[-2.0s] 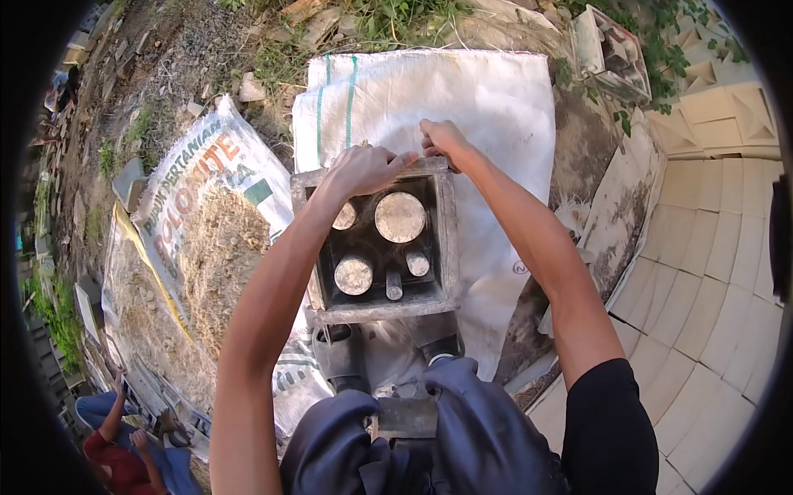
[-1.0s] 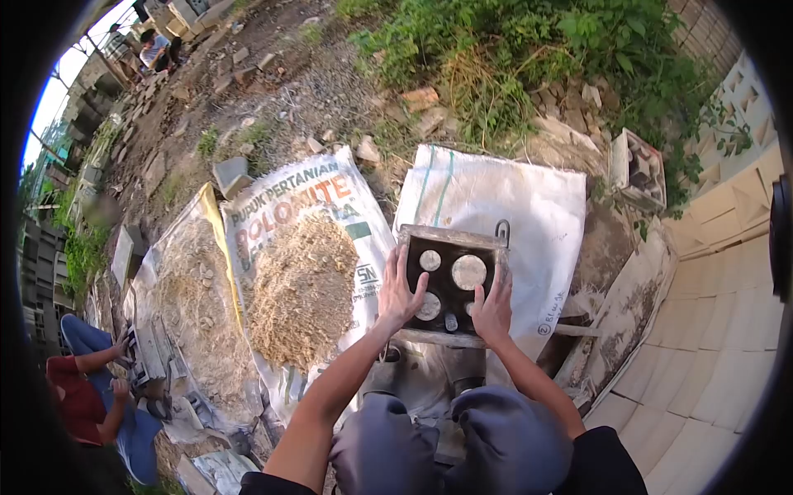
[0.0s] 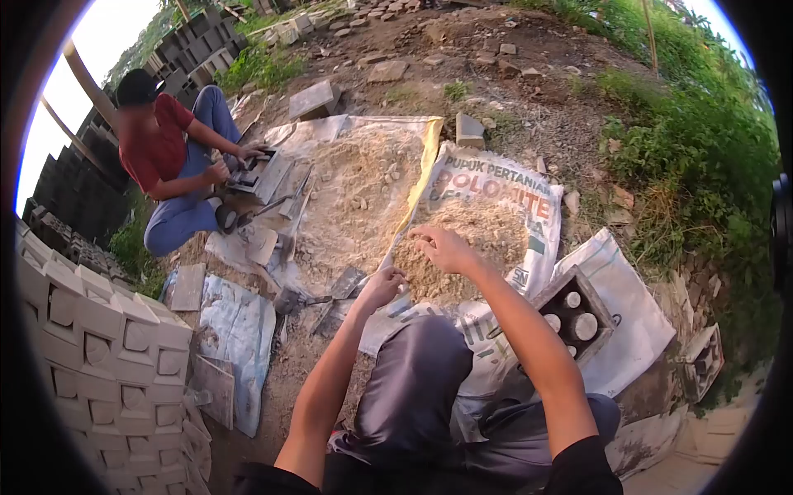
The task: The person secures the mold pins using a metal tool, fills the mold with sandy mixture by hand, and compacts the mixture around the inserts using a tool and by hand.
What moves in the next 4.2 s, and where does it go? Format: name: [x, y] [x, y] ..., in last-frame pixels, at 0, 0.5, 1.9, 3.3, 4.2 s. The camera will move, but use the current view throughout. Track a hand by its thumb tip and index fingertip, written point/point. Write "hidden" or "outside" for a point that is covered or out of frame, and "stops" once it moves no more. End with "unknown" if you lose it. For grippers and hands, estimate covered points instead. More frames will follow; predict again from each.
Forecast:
gray-handled trowel: [344, 285] [346, 280] [373, 272] [428, 249] [521, 265]
long flat metal tamper: [332, 316] [332, 316] [372, 272] [362, 269] [362, 269]
left hand: [404, 280]/[403, 277] [330, 311]/[323, 290] [365, 285]/[384, 294] [372, 304]/[369, 295] [554, 188]/[549, 173]
right hand: [419, 242]/[413, 234] [362, 294]/[359, 289] [381, 296]/[391, 303] [433, 283]/[448, 274] [577, 218]/[584, 214]

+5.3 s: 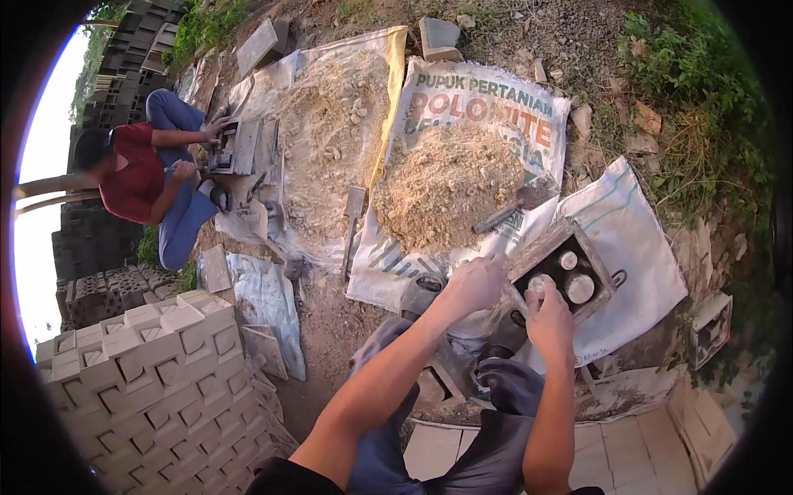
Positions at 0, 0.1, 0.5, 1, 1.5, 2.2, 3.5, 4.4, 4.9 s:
left hand: [503, 276]/[497, 269] [491, 288]/[485, 271] [484, 312]/[478, 285] [453, 354]/[453, 343] [433, 287]/[432, 283] [435, 211]/[431, 184] [406, 222]/[400, 203] [434, 211]/[427, 193] [437, 216]/[435, 216]
right hand: [530, 295]/[546, 280] [529, 304]/[546, 284] [528, 323]/[546, 301] [485, 343]/[490, 326] [469, 309]/[469, 301] [486, 222]/[498, 225] [463, 224]/[465, 224] [476, 242]/[493, 244] [469, 222]/[490, 219]

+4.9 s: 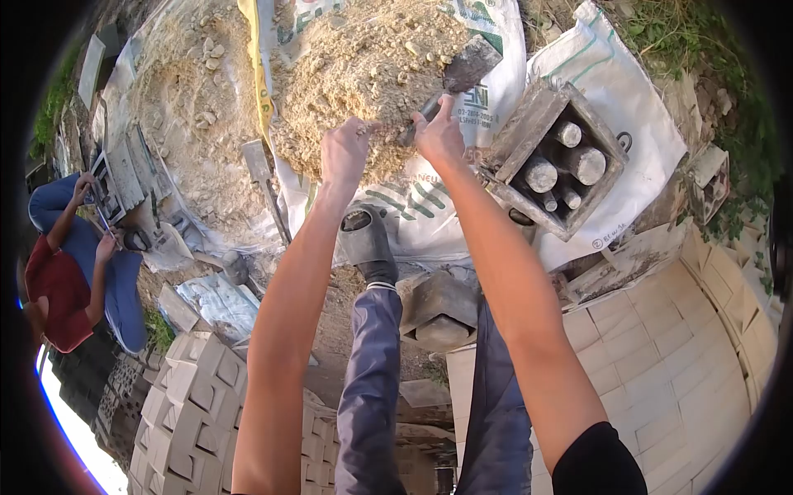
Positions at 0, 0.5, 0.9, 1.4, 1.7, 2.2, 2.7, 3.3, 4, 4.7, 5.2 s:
gray-handled trowel: [451, 87] [483, 69] [475, 67] [478, 70] [438, 132] [285, 175] [446, 163] [433, 126] [374, 51] [449, 79] [441, 84]
left hand: [368, 131]/[365, 132] [340, 99]/[331, 80] [340, 122]/[319, 112] [363, 130]/[360, 128] [354, 161]/[358, 163] [276, 181]/[282, 169] [338, 162]/[325, 141] [404, 112]/[384, 95] [307, 86]/[296, 69] [382, 116]/[378, 115] [267, 134]/[268, 134]
right hand: [416, 121]/[444, 106] [476, 111]/[499, 92] [420, 66]/[408, 41] [455, 124]/[476, 117] [445, 193]/[473, 172] [310, 211]/[322, 187] [453, 218]/[472, 197] [430, 166]/[440, 158] [387, 91]/[401, 65] [441, 117]/[462, 99] [347, 132]/[343, 126]

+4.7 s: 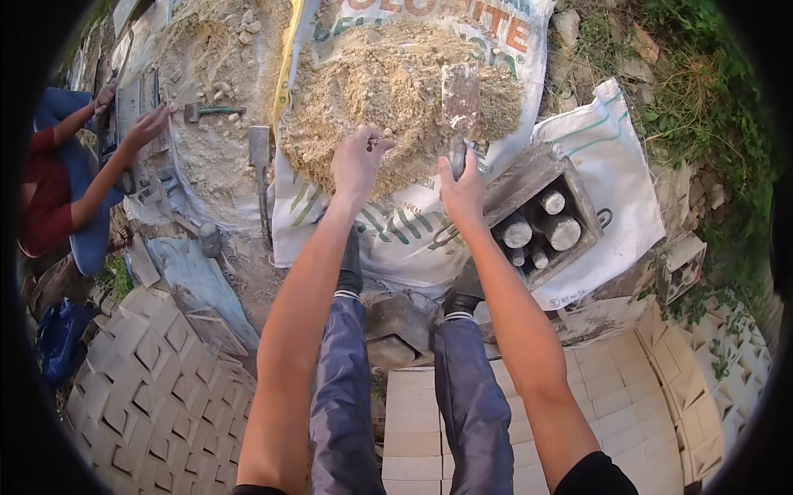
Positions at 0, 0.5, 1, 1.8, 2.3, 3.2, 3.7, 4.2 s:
green-handled metal scraper: [211, 113] [211, 113] [211, 112] [503, 273] [587, 304] [674, 219] [650, 192] [653, 220]
left hand: [389, 144]/[385, 142] [279, 128]/[279, 127] [250, 106]/[251, 124] [473, 334]/[464, 327] [512, 245]/[509, 209] [576, 179]/[567, 153] stops
right hand: [442, 161]/[466, 147] [354, 152]/[352, 145] [276, 117]/[275, 112] [486, 285]/[483, 290] [571, 309]/[561, 312] [665, 191]/[661, 212] [634, 178]/[630, 196] [640, 203]/[634, 210]

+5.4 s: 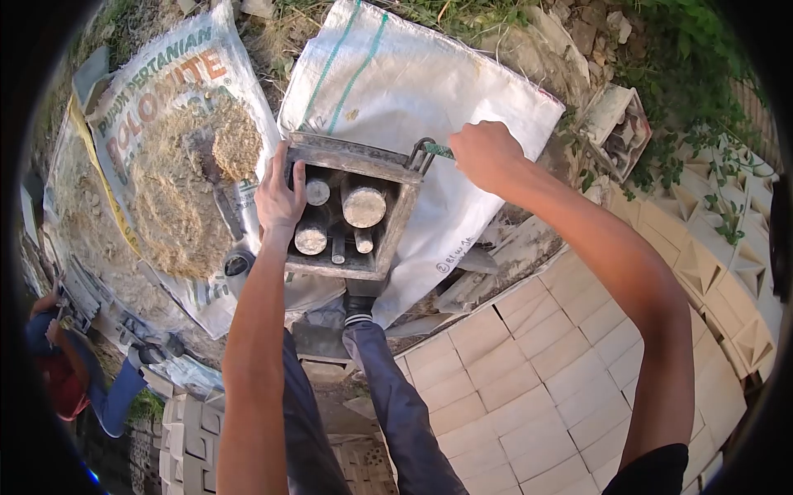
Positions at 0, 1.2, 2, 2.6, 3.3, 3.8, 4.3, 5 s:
green-handled metal scraper: [456, 155] [483, 169] [478, 161] [478, 159] [481, 152] [491, 168] [466, 166] [503, 168]
metal loop locking pin: [421, 155] [429, 156] [424, 160] [423, 168] [438, 170] [434, 164] [426, 158] [430, 153]
left hand: [299, 162]/[285, 140] [300, 160]/[285, 137] [296, 161]/[288, 138] [431, 198]/[406, 158] [420, 201]/[405, 169] [417, 198]/[403, 168] [419, 196]/[415, 167] [422, 195]/[418, 164]
right hand: [475, 156]/[472, 162] [470, 177]/[469, 176] [449, 161]/[451, 161] [448, 172]/[445, 160] [450, 159]/[452, 162] [460, 165]/[458, 154] [448, 162]/[447, 149] [407, 152]/[420, 154]

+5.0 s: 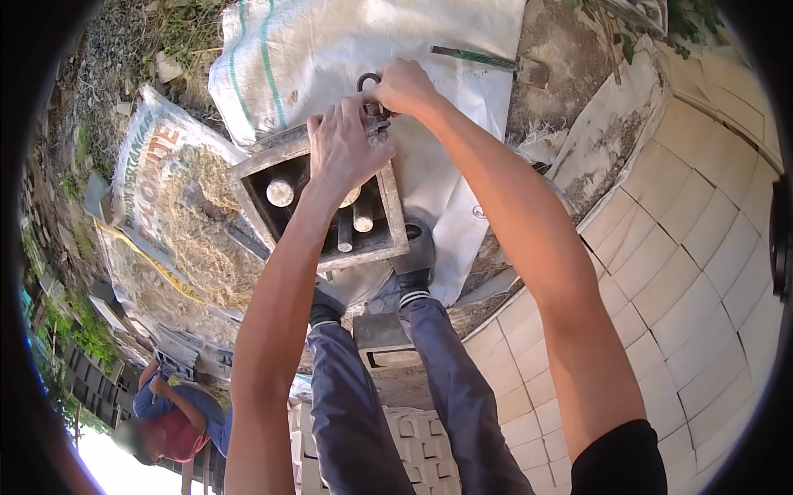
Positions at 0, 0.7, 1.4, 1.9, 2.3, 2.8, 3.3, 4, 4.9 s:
square metal block mold with round inserts: [325, 198] [318, 197] [316, 195] [315, 197] [315, 198] [321, 197] [321, 201] [316, 198] [301, 216]
green-handled metal scraper: [489, 61] [489, 61] [446, 77] [418, 86] [419, 83] [438, 68] [382, 84] [328, 75] hidden
metal loop locking pin: [370, 90] [368, 98] [371, 96] [372, 98] [363, 100] [369, 91] [325, 113] [263, 128] hidden
left hand: [387, 141]/[363, 110] [390, 140]/[362, 110] [386, 140]/[365, 117] [385, 139]/[365, 119] [389, 145]/[365, 117] [389, 141]/[366, 117] [391, 144]/[365, 116] [395, 161]/[354, 113] [279, 176]/[256, 152]
right hand: [355, 103]/[381, 96] [351, 71]/[354, 73] [448, 86]/[435, 75] [415, 93]/[401, 77] [417, 89]/[405, 79] [428, 94]/[421, 77] [421, 100]/[408, 69] [347, 24]/[385, 48] [308, 123]/[319, 106]

